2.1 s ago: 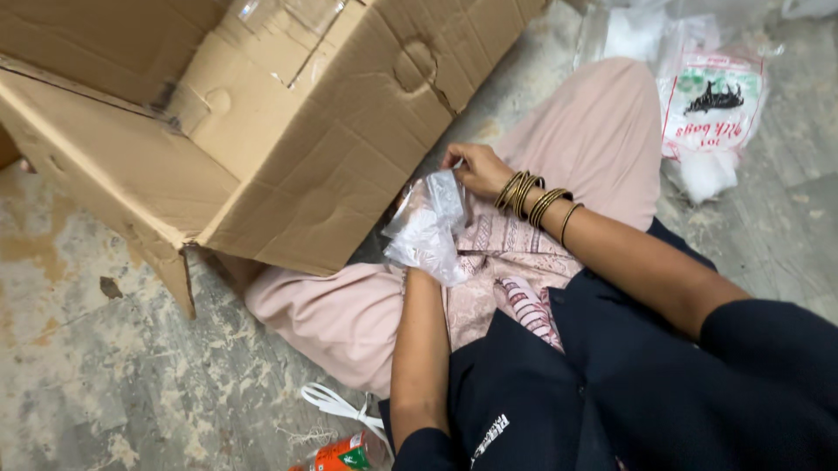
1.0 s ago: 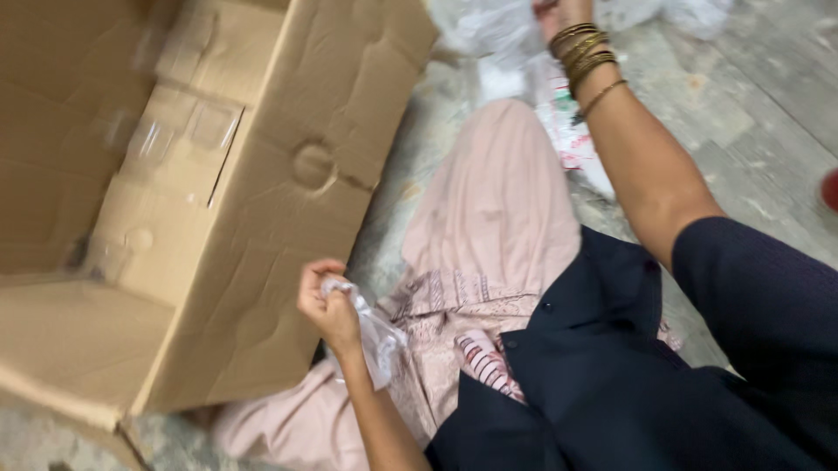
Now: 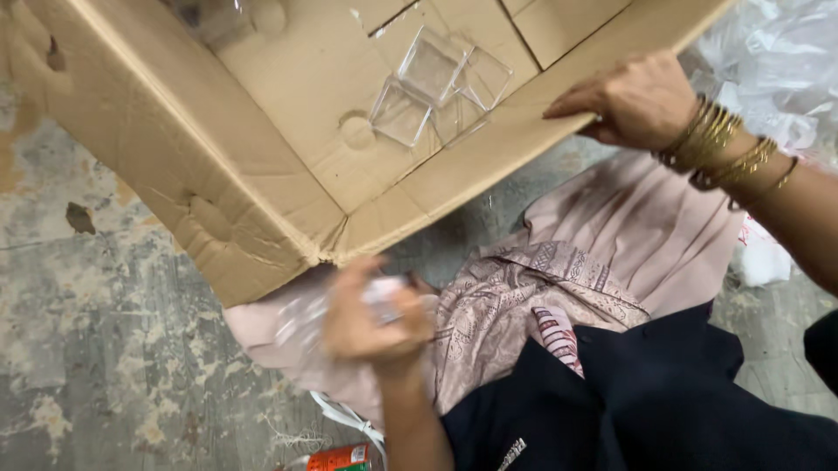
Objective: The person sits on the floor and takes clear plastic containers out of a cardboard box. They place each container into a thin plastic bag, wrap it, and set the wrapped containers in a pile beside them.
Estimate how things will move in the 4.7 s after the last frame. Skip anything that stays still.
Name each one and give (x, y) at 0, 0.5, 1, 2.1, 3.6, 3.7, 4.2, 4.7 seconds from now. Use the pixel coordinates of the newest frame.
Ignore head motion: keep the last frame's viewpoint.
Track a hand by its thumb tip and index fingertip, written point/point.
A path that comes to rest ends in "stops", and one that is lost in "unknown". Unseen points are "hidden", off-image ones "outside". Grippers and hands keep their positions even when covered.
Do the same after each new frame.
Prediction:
large cardboard box: (354, 105) (380, 97) (382, 76) (381, 139) (379, 147) (377, 148) (371, 129) (371, 129)
thin clear plastic bags: (334, 314) (242, 327) (281, 255) (321, 313) (330, 313) (334, 314) (337, 338) (448, 234)
clear plastic container: hidden hidden hidden hidden hidden hidden (493, 146) (468, 179)
left hand: (380, 267)/(356, 248) (277, 197)/(228, 187) (300, 172)/(268, 147) (357, 243)/(314, 236) (361, 244)/(349, 253) (363, 245)/(343, 247) (366, 251)/(335, 255) (428, 159)/(452, 161)
right hand: (570, 127)/(551, 112) (565, 162)/(543, 147) (528, 108)/(506, 100) (328, 145)/(285, 111) (418, 132)/(426, 118) (423, 129)/(432, 113) (510, 147)/(510, 110) (497, 157)/(485, 149)

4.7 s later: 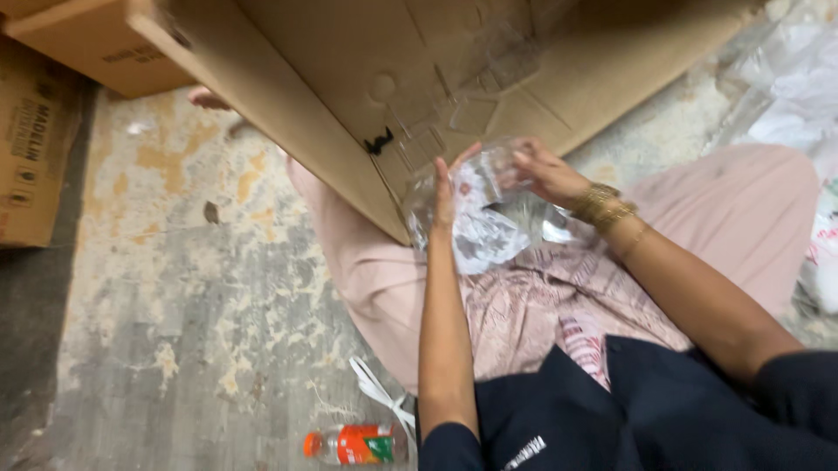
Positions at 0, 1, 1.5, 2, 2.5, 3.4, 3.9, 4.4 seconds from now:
thin clear plastic bags: (471, 222) (478, 235) stops
left hand: (452, 149)/(478, 155) (450, 169)/(464, 144) (454, 172)/(466, 148) (454, 171)/(468, 148) (458, 170)/(469, 147) stops
right hand: (516, 147)/(508, 143) (478, 198)/(479, 146) (484, 195)/(485, 148) (480, 200)/(482, 147) stops

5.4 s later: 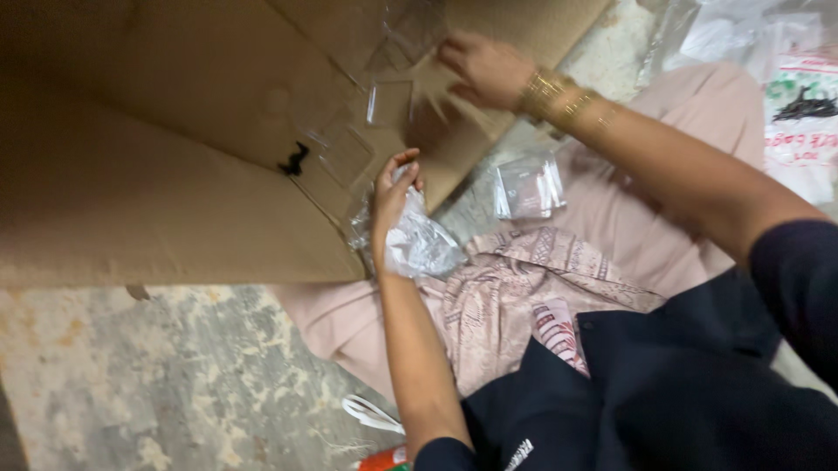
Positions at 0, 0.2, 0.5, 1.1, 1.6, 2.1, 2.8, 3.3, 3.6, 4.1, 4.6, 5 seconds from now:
thin clear plastic bags: (416, 235) (414, 233) (423, 227) (434, 238) (443, 235) (445, 233) (447, 234) (448, 230) (449, 230) (447, 229) stops
clear plastic container: hidden (379, 43) (404, 76) (416, 127) (428, 157) stops
left hand: (417, 162)/(417, 150) (397, 160)/(395, 146) (381, 156)/(388, 140) (384, 179)/(387, 142) (407, 175)/(397, 133) (392, 173)/(406, 135) (401, 169)/(407, 133) (398, 166)/(408, 133) (403, 165)/(410, 134) (400, 166)/(409, 135) (408, 159)/(406, 142) (392, 167)/(401, 159)
right hand: (446, 99)/(433, 59) (384, 58)/(385, 15) (411, 95)/(410, 75) (448, 128)/(437, 112) (426, 192)/(429, 110) (430, 193)/(423, 126) (432, 195)/(424, 125) (437, 190)/(427, 128) (438, 188)/(428, 128) (437, 184)/(427, 126) (434, 193)/(431, 122) (437, 182)/(433, 131)

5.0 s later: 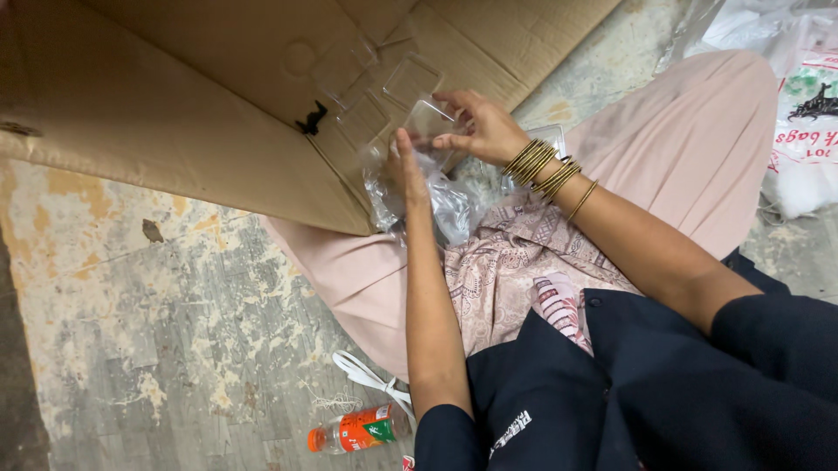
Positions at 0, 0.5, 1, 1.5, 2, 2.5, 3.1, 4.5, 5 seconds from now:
left hand: (396, 128)/(407, 123) (383, 132)/(413, 115) (405, 136)/(406, 101) (402, 138)/(414, 100) (405, 133)/(413, 99) (405, 136)/(412, 101) (414, 133)/(409, 102) (376, 132)/(406, 100) (388, 131)/(413, 101)
right hand: (438, 145)/(439, 95) (441, 135)/(434, 92) (446, 135)/(444, 93) (437, 170)/(427, 100) (442, 167)/(431, 102) (441, 171)/(428, 104) (439, 177)/(427, 104) (428, 162)/(433, 92) (434, 160)/(420, 89)

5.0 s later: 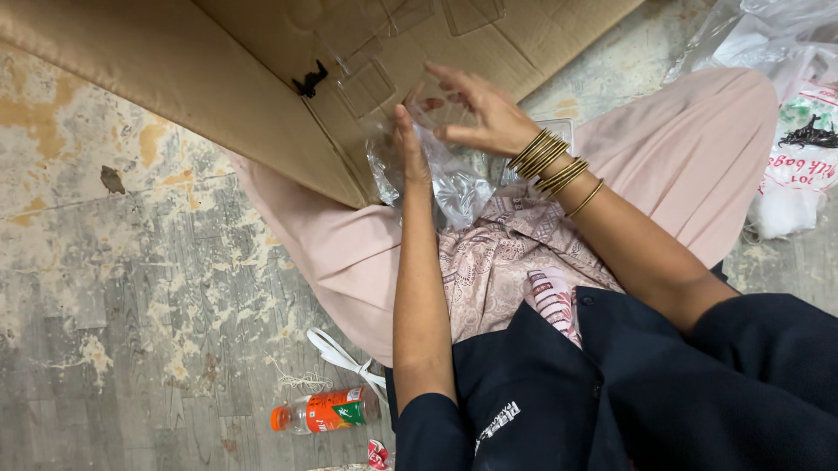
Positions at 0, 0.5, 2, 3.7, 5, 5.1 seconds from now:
thin clear plastic bags: (445, 181) (444, 180) (436, 183) (421, 141) (436, 167) (435, 168)
clear plastic container: (435, 105) (436, 120) (490, 92) (571, 150) stops
left hand: (394, 104)/(421, 77) (395, 104)/(424, 81) (392, 104)/(406, 84) (397, 70)/(393, 63) (435, 93)/(440, 90) (423, 88)/(430, 87)
right hand: (439, 141)/(433, 65) (436, 158)/(426, 86) (507, 142)/(514, 57) outside (582, 79)/(566, 4) unknown

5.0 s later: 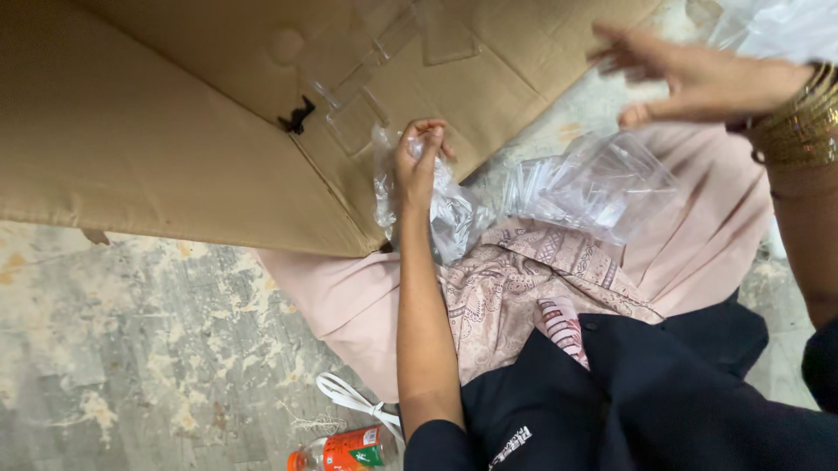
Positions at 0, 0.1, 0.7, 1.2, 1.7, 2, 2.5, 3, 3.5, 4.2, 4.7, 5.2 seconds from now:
thin clear plastic bags: (443, 207) (441, 206) (440, 189) (450, 190) (447, 189) (440, 182) (445, 194) (449, 201) (453, 203) (454, 190) (454, 198) (458, 187)
clear plastic container: (356, 122) (356, 122) (356, 122) (350, 117) (374, 91) (394, 97) (381, 102) (397, 118) (402, 124) (411, 114) (414, 114) (416, 90)
left hand: (438, 130)/(442, 126) (423, 124)/(430, 121) (383, 122)/(382, 110) (369, 150)/(384, 147) (378, 138)/(387, 136) (374, 133)/(366, 126) (363, 141)/(355, 109) (379, 143)/(367, 104) (383, 144)/(373, 104) (386, 133)/(375, 97) (397, 136)/(385, 100) (392, 121)/(378, 93)

